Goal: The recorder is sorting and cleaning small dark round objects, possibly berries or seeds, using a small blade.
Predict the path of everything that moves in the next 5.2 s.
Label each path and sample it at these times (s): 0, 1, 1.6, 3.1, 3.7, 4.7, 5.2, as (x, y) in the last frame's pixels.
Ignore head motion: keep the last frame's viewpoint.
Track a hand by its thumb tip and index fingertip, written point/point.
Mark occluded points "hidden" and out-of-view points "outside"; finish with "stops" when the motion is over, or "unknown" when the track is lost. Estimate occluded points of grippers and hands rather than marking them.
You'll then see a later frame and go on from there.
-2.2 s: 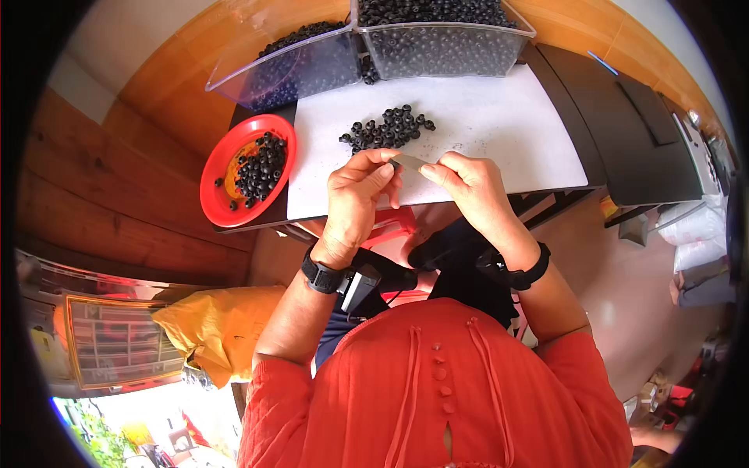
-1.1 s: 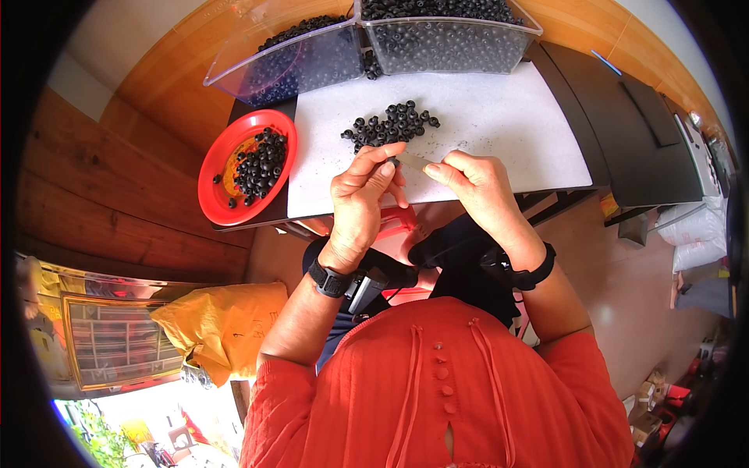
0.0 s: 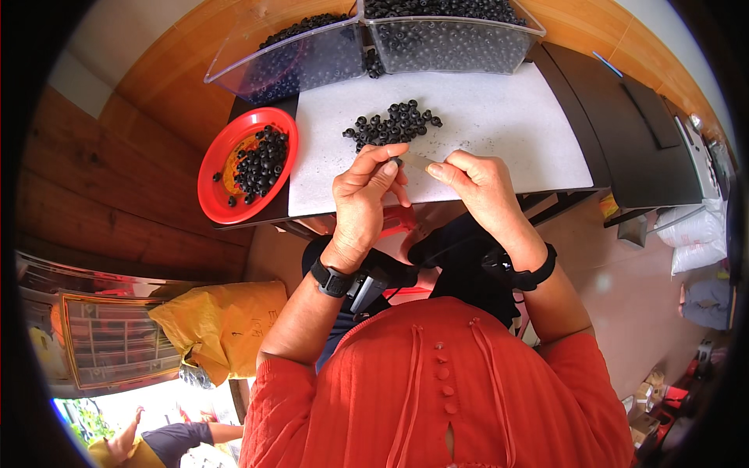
small knife: (417, 163) (421, 164) (447, 149) (441, 150) (437, 150) (414, 158) (415, 158)
small black bead: (397, 161) (397, 163) (290, 145) hidden hidden hidden hidden
small black bead: hidden hidden hidden hidden (373, 155) (390, 156) (396, 158)
left hand: (392, 164)/(404, 148) (395, 167)/(407, 152) (289, 153)/(295, 135) (367, 163)/(369, 152) (372, 161)/(372, 154) (384, 157)/(394, 148) (390, 159)/(401, 145)
right hand: (432, 168)/(448, 182) (433, 171)/(454, 183) (457, 158)/(460, 178) (450, 159)/(453, 177) (449, 158)/(451, 177) (429, 164)/(445, 176) (431, 164)/(450, 178)

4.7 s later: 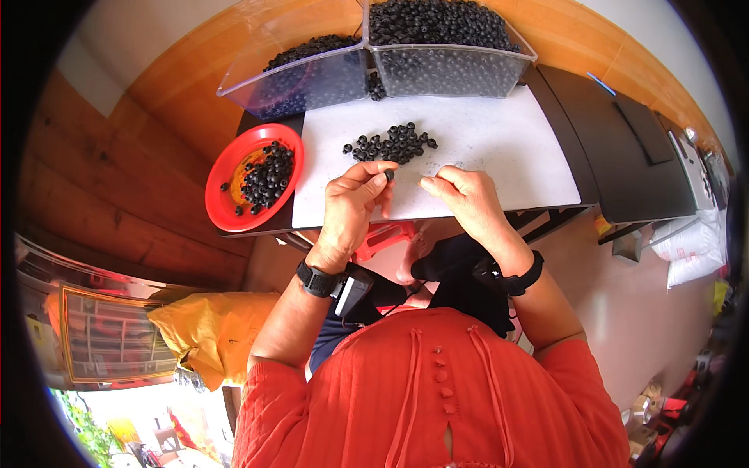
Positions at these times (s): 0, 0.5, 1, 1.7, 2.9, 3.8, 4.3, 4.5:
small knife: (411, 177) (412, 177) (407, 186) (456, 164) (429, 181) (420, 167) (416, 172) (428, 173)
small black bead: (389, 174) (394, 176) (391, 180) (324, 192) (403, 171) (405, 169) (402, 169) (408, 168)
left hand: (383, 175)/(392, 167) (388, 177)/(399, 164) (390, 180)/(401, 168) (319, 193)/(331, 178) (400, 172)/(410, 161) (400, 167)/(414, 154) (398, 169)/(411, 159) (406, 171)/(418, 162)
right hand: (424, 183)/(439, 194) (426, 182)/(444, 196) (423, 188)/(443, 201) (461, 168)/(464, 191) (441, 184)/(461, 192) (430, 172)/(451, 182) (428, 178)/(448, 184) (437, 178)/(452, 184)

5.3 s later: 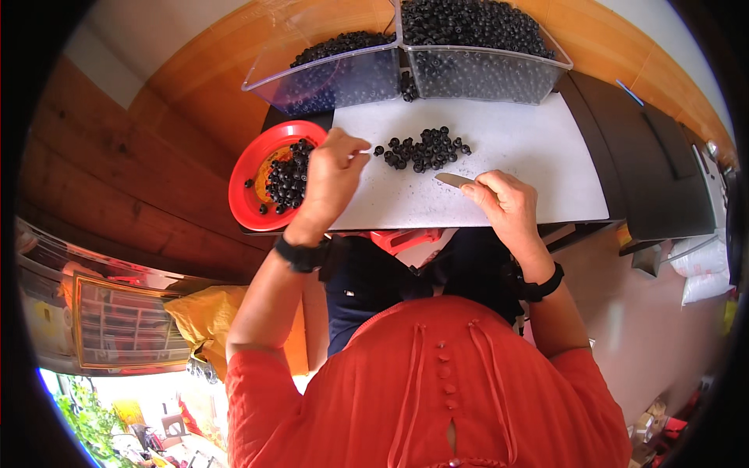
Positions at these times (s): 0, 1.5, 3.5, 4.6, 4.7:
small knife: (453, 180) (444, 186) (437, 182) (448, 185) (446, 185)
small black bead: (379, 150) (386, 180) (418, 185) (329, 169) (314, 166)
left hand: (365, 160)/(366, 149) (384, 183)/(387, 173) (412, 186)/(422, 172) (333, 178)/(339, 163) (315, 176)/(318, 161)
right hand: (464, 187)/(481, 189) (457, 190)/(473, 193) stops

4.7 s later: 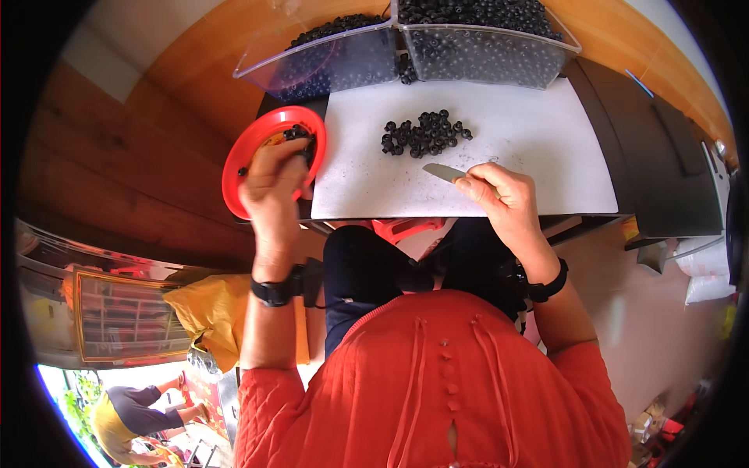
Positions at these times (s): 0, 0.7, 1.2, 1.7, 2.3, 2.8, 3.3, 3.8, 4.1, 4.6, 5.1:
small knife: (444, 172) (437, 170) (435, 174) (437, 173) (437, 171) (418, 163) (417, 166) (415, 170) (415, 171) (426, 160) (425, 158)
small black bead: hidden (385, 142) (377, 149) (381, 146) (387, 165) (384, 166) (395, 166) (391, 170) (393, 173) (362, 167) hidden
left hand: (304, 164)/(308, 148) (384, 149)/(381, 137) (376, 153)/(374, 144) (379, 151)/(377, 147) (384, 175)/(385, 164) (383, 173)/(387, 158) (388, 167)/(398, 152) (389, 173)/(400, 156) (388, 173)/(400, 159) (351, 171)/(359, 155) (363, 147)/(355, 139)
right hand: (458, 180)/(468, 183) (453, 181)/(465, 180) (452, 182)/(462, 181) (453, 182)/(463, 179) (453, 179)/(463, 180) (434, 171)/(447, 176) (432, 172)/(444, 174) (431, 176)/(443, 178) (429, 179)/(446, 182) (439, 171)/(449, 173) (440, 169)/(448, 169)

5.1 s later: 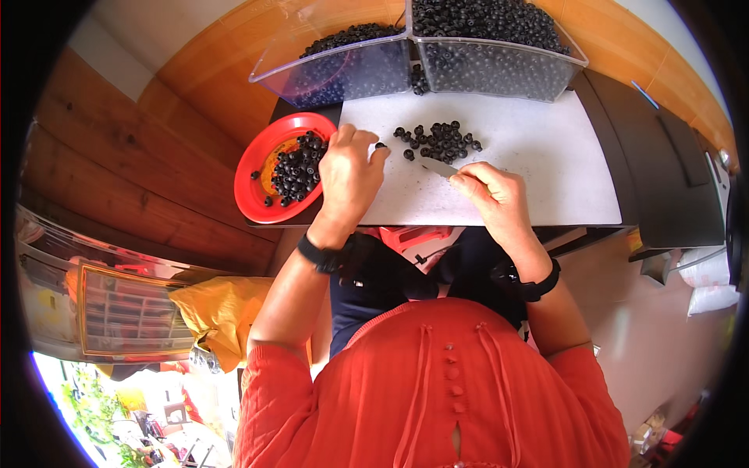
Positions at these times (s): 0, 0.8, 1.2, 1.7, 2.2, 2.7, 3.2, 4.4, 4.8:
small knife: (440, 167) (433, 172) (432, 173) (431, 176) (434, 176) (434, 178) (435, 180) (433, 182) (438, 177)
small black bead: (380, 146) (383, 173) (395, 175) (411, 178) (412, 176) (410, 177) (414, 179) (411, 182) (385, 170)
left hand: (380, 154)/(373, 146) (381, 182)/(377, 165) (386, 171)/(388, 162) (409, 180)/(416, 167) (405, 179)/(415, 166) (401, 178)/(413, 167) (402, 179)/(414, 168) (401, 181)/(416, 168) (375, 172)/(385, 159)
right hand: (455, 178)/(462, 179) (449, 181)/(459, 182) (448, 182)/(458, 181) (446, 185)/(457, 184) (447, 183)/(458, 182) (448, 185)/(460, 184) (449, 187)/(461, 185) (446, 191)/(459, 186) (454, 185)/(461, 184)

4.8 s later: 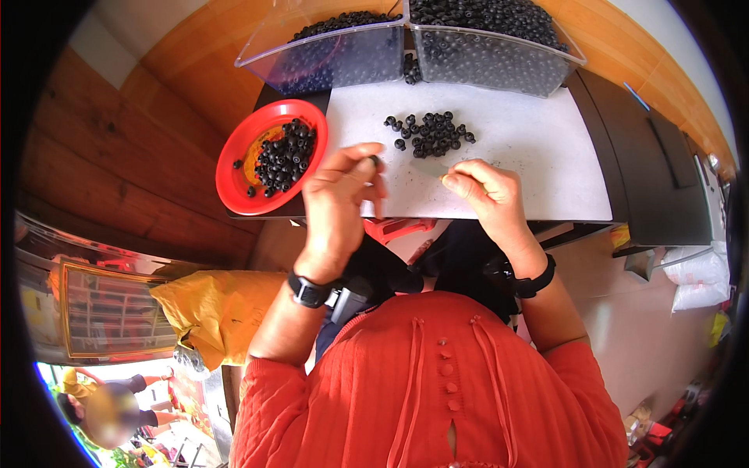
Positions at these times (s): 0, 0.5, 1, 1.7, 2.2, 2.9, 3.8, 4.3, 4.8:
small knife: (431, 168) (469, 140) (470, 152) (451, 168) (434, 171) stops
small black bead: (400, 144) (400, 144) (393, 142) (385, 146) (403, 165) (410, 171) (413, 174) (413, 175) (329, 155)
left hand: (365, 162)/(376, 149) (376, 155)/(374, 147) (389, 143)/(392, 138) (384, 149)/(382, 142) (401, 170)/(406, 158) (406, 174)/(415, 157) (408, 174)/(422, 158) (406, 173)/(420, 162) (326, 158)/(332, 143)
right hand: (446, 177)/(454, 177) (485, 159)/(482, 155) (490, 166)/(490, 164) (469, 169)/(478, 173) (451, 172)/(468, 180) (446, 169)/(464, 180) (444, 173)/(464, 183) (441, 176)/(462, 183) (447, 174)/(460, 180)

